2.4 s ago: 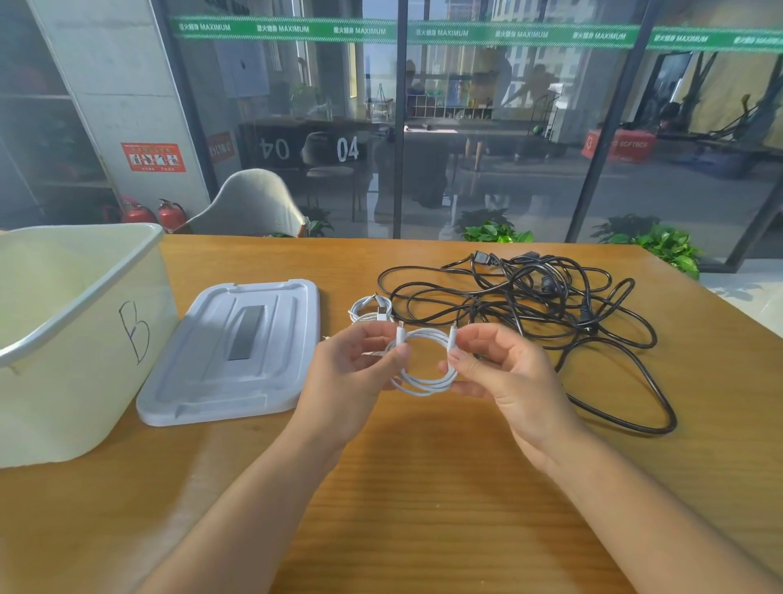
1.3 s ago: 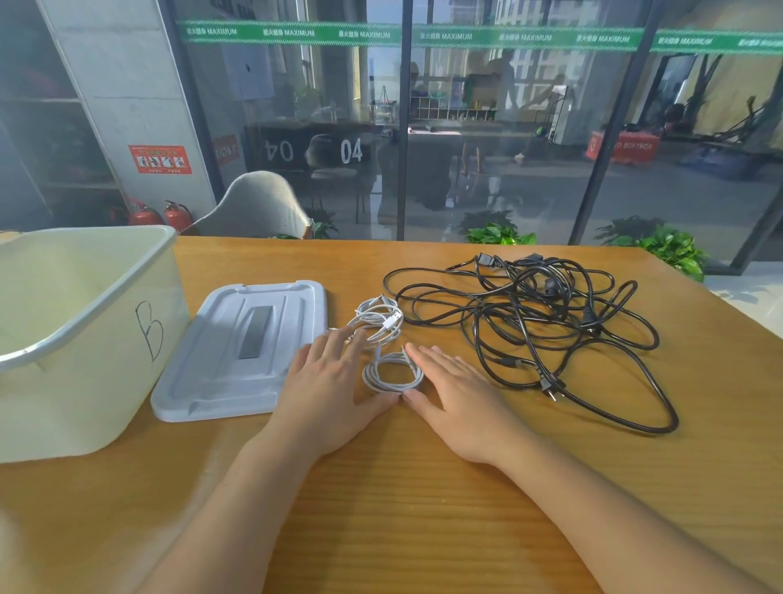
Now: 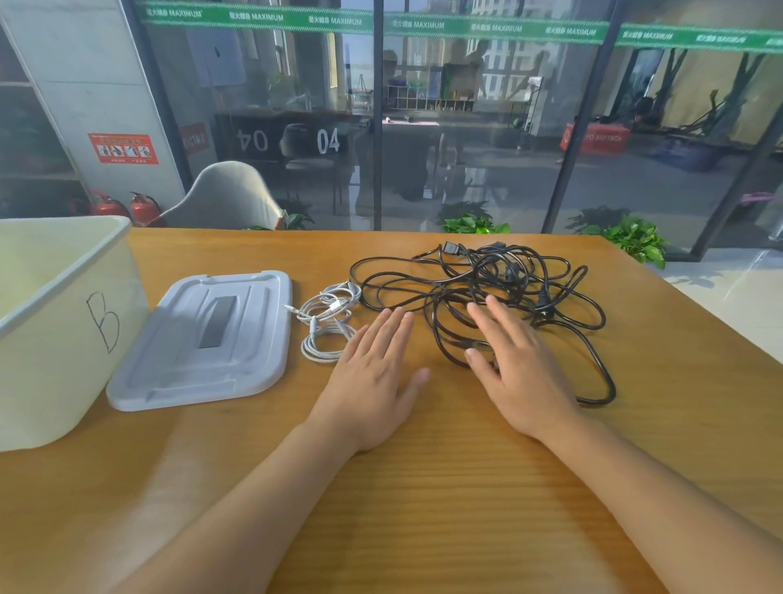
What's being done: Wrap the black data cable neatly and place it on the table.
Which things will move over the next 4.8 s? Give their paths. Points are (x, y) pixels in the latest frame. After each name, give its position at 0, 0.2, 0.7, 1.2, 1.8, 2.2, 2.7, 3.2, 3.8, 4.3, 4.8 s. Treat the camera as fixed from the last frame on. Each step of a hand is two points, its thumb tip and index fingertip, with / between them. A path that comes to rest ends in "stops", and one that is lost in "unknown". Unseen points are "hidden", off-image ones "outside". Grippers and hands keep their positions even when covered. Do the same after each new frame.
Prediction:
thin black data cable: (401, 284) (401, 284) (401, 284) (401, 284) (407, 294) (408, 304) (415, 315) (412, 318) (428, 332) (431, 338) (447, 339)
tangled thick black power cords: (514, 298) (517, 305) (520, 302) (521, 302) (527, 301) (532, 297) (537, 295) (530, 302) (541, 300) (547, 301) (554, 301)
left hand: (426, 366)/(408, 308) (460, 353)/(436, 300) (427, 354)/(434, 331) (427, 357)/(445, 336) (434, 360)/(440, 327) (440, 362)/(434, 355) (430, 353)/(418, 324) (428, 352)/(425, 349) (444, 365)/(450, 334) (442, 360)/(418, 368) (463, 362)/(457, 379)
right hand: (470, 347)/(471, 301) (497, 359)/(480, 318) (537, 344)/(514, 316) (544, 338)/(529, 318) (466, 358)/(443, 329) (467, 358)/(462, 353) (512, 340)/(477, 316) (463, 333)/(446, 310) (482, 323)/(465, 308) (495, 314)/(504, 322) (497, 313)/(507, 324)

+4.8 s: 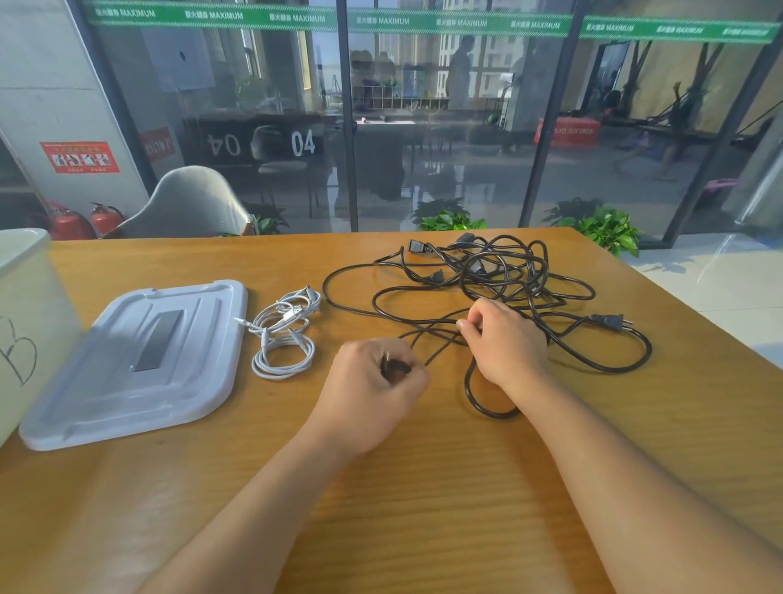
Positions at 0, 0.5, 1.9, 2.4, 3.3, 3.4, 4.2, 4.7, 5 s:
thin black data cable: (414, 343) (417, 347) (388, 371) (384, 423) (360, 431) (362, 425) (365, 410) (377, 395) (366, 393)
tangled thick black power cords: (520, 298) (518, 298) (521, 299) (508, 298) (496, 302) stops
left hand: (420, 371)/(413, 390) (431, 360)/(399, 319) (348, 330)/(349, 327) (322, 420)/(310, 342) (248, 311)/(308, 310) (259, 315)/(315, 310) (334, 415)/(325, 389) (294, 364)/(305, 353) (297, 361)/(298, 349)
right hand: (463, 313)/(473, 325) (467, 312)/(472, 321) (415, 361)/(413, 361) (402, 352)/(382, 350) (279, 417)/(286, 405) (286, 404)/(289, 409) (363, 332)/(351, 326) (407, 308)/(398, 299) (385, 321)/(373, 310)

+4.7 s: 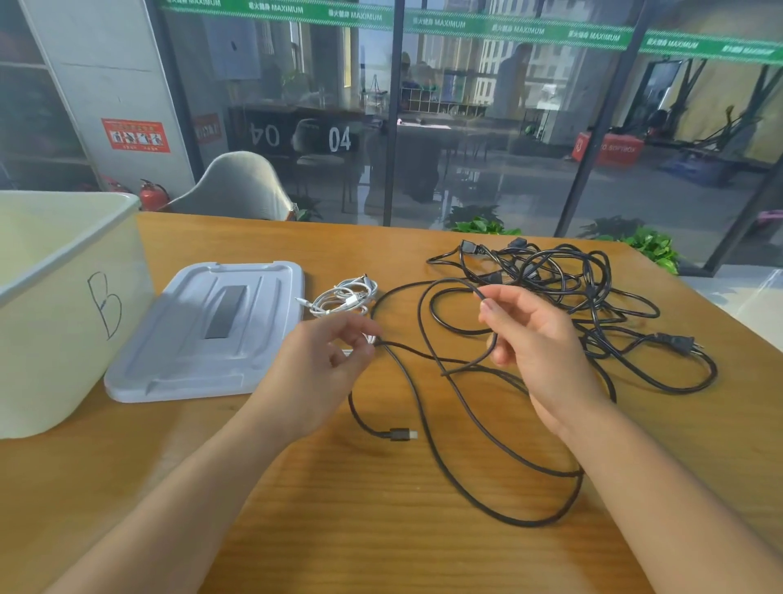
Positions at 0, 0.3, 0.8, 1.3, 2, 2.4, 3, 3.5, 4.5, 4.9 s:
thin black data cable: (447, 386) (440, 382) (423, 409) (435, 412) (425, 413) (415, 414) (445, 425) (392, 447) (468, 432) (456, 444)
left hand: (365, 347)/(379, 336) (370, 343)/(375, 332) (366, 318)/(365, 304) (413, 379)/(413, 348) (353, 292)/(406, 321) (344, 284)/(411, 305) (411, 339)/(460, 380) (392, 318)/(441, 327) (406, 345)/(446, 416) (425, 368)/(460, 406)
right hand: (484, 303)/(476, 292) (471, 313)/(458, 300) (419, 353)/(425, 374) (421, 337)/(407, 383) (407, 356)/(396, 372) (383, 404)/(381, 415) (459, 321)/(475, 349) (405, 356)/(393, 383) (469, 367)/(494, 389) (435, 334)/(446, 373)

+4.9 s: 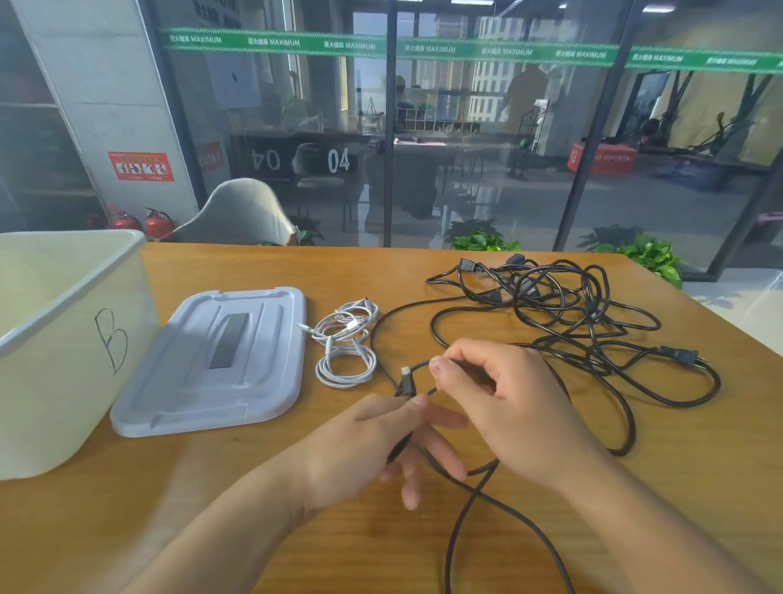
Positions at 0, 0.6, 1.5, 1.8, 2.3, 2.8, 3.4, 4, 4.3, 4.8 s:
thin black data cable: (459, 472) (427, 469) (425, 426) (444, 414) (437, 422) (410, 426) (391, 414) (405, 387) (407, 372) (407, 379)
left hand: (426, 394)/(462, 431) (390, 339)/(443, 358) (402, 365)/(390, 429) (422, 393)/(429, 468) (420, 386)/(394, 445) (398, 349)/(433, 363) (365, 325)/(410, 357) (336, 314)/(378, 341) (350, 316)/(385, 348) (362, 320)/(401, 360)
right hand: (434, 361)/(447, 399) (394, 395)/(390, 447) (446, 423)/(456, 434) (464, 403)/(482, 404) (423, 388)/(429, 407) (416, 409)/(397, 406) (416, 401)/(425, 402) (454, 351)/(453, 361) (463, 341)/(458, 339) (436, 367)/(424, 362)

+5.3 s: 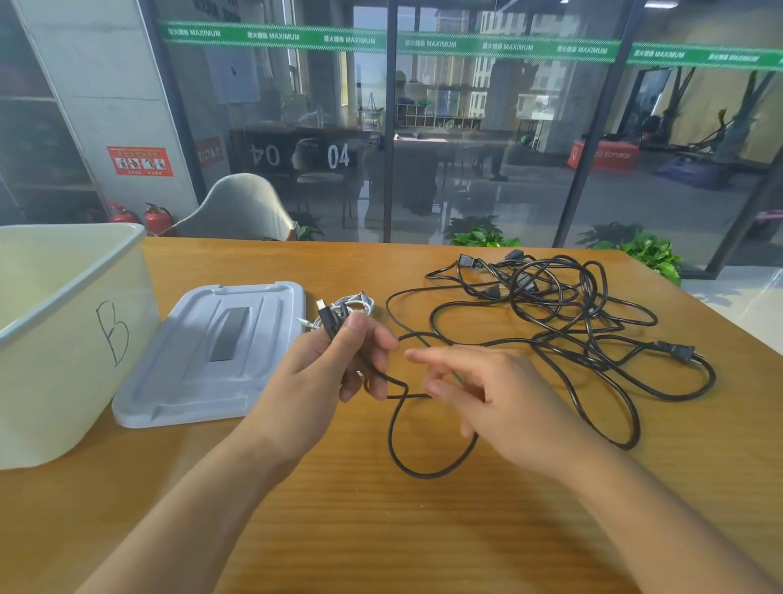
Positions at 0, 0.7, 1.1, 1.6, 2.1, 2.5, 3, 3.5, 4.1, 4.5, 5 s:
thin black data cable: (406, 394) (390, 386) (401, 369) (390, 373) (364, 444) (374, 461) (376, 456) (421, 452) (398, 447) (411, 443) (422, 419)
left hand: (359, 306)/(397, 350) (359, 310)/(383, 364) (340, 305)/(365, 357) (320, 296)/(346, 345) (339, 305)/(362, 356) (358, 313)/(378, 363) (381, 329)/(402, 384) (421, 393)/(419, 462) (398, 358)/(415, 420) (400, 364)/(412, 427) (433, 402)/(444, 468)
right hand: (428, 386)/(403, 361) (424, 379)/(422, 332) (495, 332)/(480, 339) (484, 356)/(461, 351) (412, 456)/(405, 403) (382, 410)/(377, 360) (373, 442)/(358, 432) (474, 337)/(472, 359) (410, 399)/(416, 415) (419, 420)/(425, 419) (424, 392)/(474, 409)

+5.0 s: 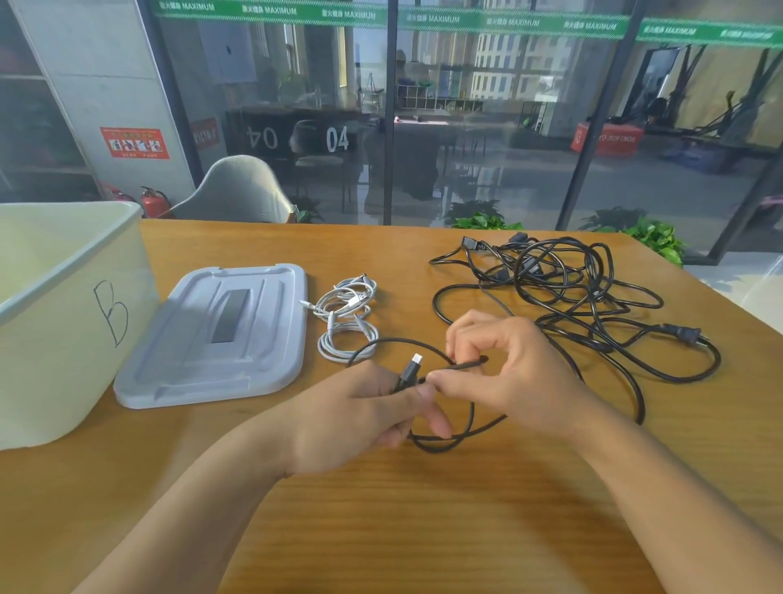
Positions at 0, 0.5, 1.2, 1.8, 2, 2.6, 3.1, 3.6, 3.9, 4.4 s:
thin black data cable: (428, 398) (424, 398) (413, 347) (390, 357) (388, 363) (400, 346) (389, 354) (407, 345) (406, 345) (412, 359)
left hand: (439, 382)/(451, 447) (411, 341)/(408, 413) (392, 319)/(419, 349) (335, 276)/(342, 321) (338, 291)/(334, 330) (351, 306)/(360, 349) (366, 348)/(362, 352) (367, 343)/(360, 348) (357, 339)/(351, 342) (353, 341)/(352, 346)
right hand: (429, 372)/(481, 388) (453, 359)/(435, 391) (415, 360)/(413, 359) (410, 387)/(391, 358) (419, 377)/(408, 362) (456, 323)/(450, 327) (409, 382)/(403, 392) (490, 307)/(474, 288) (464, 352)/(458, 355) (476, 372)/(449, 351)

